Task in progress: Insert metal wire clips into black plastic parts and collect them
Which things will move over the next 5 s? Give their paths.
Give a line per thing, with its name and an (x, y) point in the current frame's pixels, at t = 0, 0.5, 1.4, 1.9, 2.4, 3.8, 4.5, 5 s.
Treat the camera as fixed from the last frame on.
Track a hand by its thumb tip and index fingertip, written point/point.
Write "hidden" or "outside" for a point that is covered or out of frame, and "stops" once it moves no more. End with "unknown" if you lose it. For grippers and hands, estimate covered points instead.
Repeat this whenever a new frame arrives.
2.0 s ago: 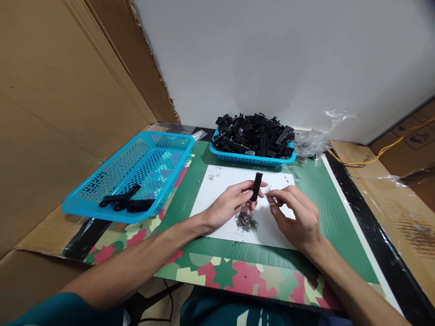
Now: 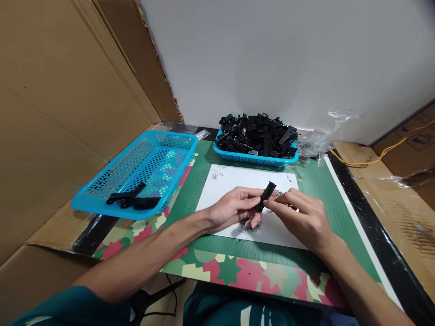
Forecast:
black plastic part: (266, 196) (269, 204) (273, 214) (268, 211) (263, 209) (262, 180) stops
thin metal pick tool: (288, 206) (290, 202) (293, 193) (281, 196) (277, 197) (281, 180) (284, 179) (278, 181)
left hand: (264, 199)/(278, 197) (270, 211)/(273, 192) (267, 217)/(270, 212) (267, 216)/(268, 213) (265, 214)/(267, 212) (257, 188)/(257, 186) (258, 190)/(260, 189) (258, 191)/(261, 189)
right hand: (278, 201)/(266, 204) (281, 206)/(277, 208) (283, 197)/(281, 199) (272, 200)/(274, 205) (269, 201)/(271, 208) (281, 183)/(280, 189) (280, 183)/(280, 188) (274, 182)/(274, 187)

